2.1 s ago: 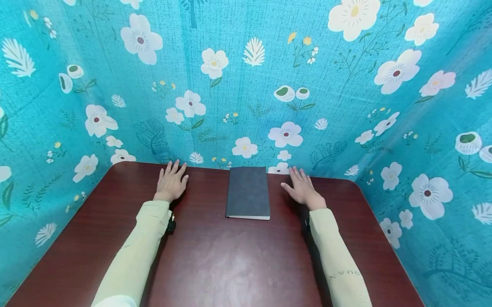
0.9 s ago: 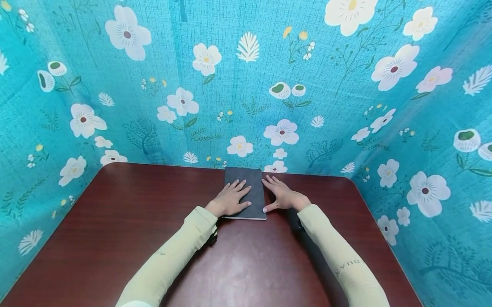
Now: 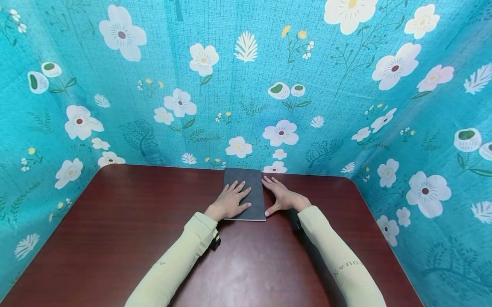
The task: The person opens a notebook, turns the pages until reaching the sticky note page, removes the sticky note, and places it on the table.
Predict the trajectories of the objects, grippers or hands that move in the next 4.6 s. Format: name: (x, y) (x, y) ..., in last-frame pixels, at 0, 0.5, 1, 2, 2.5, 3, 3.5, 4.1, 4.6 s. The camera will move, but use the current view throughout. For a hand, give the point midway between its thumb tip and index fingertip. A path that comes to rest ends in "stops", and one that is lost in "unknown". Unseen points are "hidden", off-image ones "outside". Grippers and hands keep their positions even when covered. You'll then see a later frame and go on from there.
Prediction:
dark gray notebook with white pages: (244, 194) (244, 194) (243, 193) (241, 193) (237, 194) (230, 193) (223, 193) stops
right hand: (267, 197) (267, 195) (266, 191) (252, 175) (251, 180) (257, 196) unknown

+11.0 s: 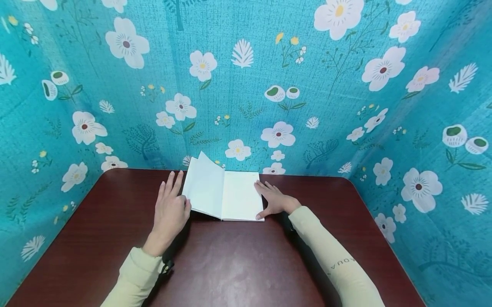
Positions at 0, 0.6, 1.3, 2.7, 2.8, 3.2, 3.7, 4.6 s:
left hand: (187, 204) (182, 214) (181, 221) (223, 194) unknown

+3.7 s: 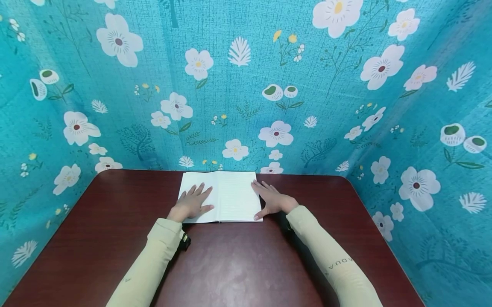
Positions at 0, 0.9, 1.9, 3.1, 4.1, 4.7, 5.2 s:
left hand: (216, 197) (225, 205) (235, 213) (222, 215) (211, 195) (197, 198) (184, 207)

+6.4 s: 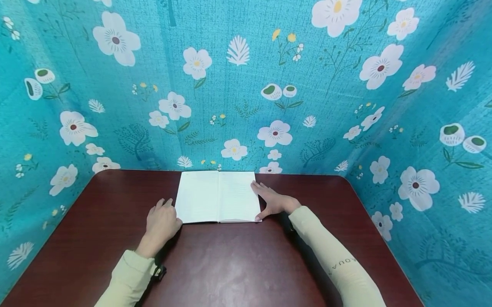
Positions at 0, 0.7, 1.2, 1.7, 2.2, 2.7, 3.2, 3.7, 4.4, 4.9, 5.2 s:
left hand: (174, 222) (184, 202) (211, 188) (219, 192) (217, 194) (212, 197) (210, 198) (217, 199) (230, 217) stops

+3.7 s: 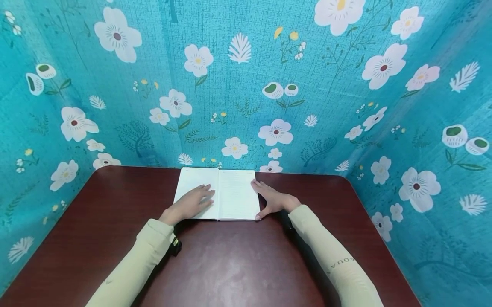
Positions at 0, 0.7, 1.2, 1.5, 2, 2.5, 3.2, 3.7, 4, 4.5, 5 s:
left hand: (217, 197) (230, 215) (226, 217) (227, 216) (228, 216) (224, 208) (210, 195) (196, 197) (187, 201) (178, 211) (178, 215)

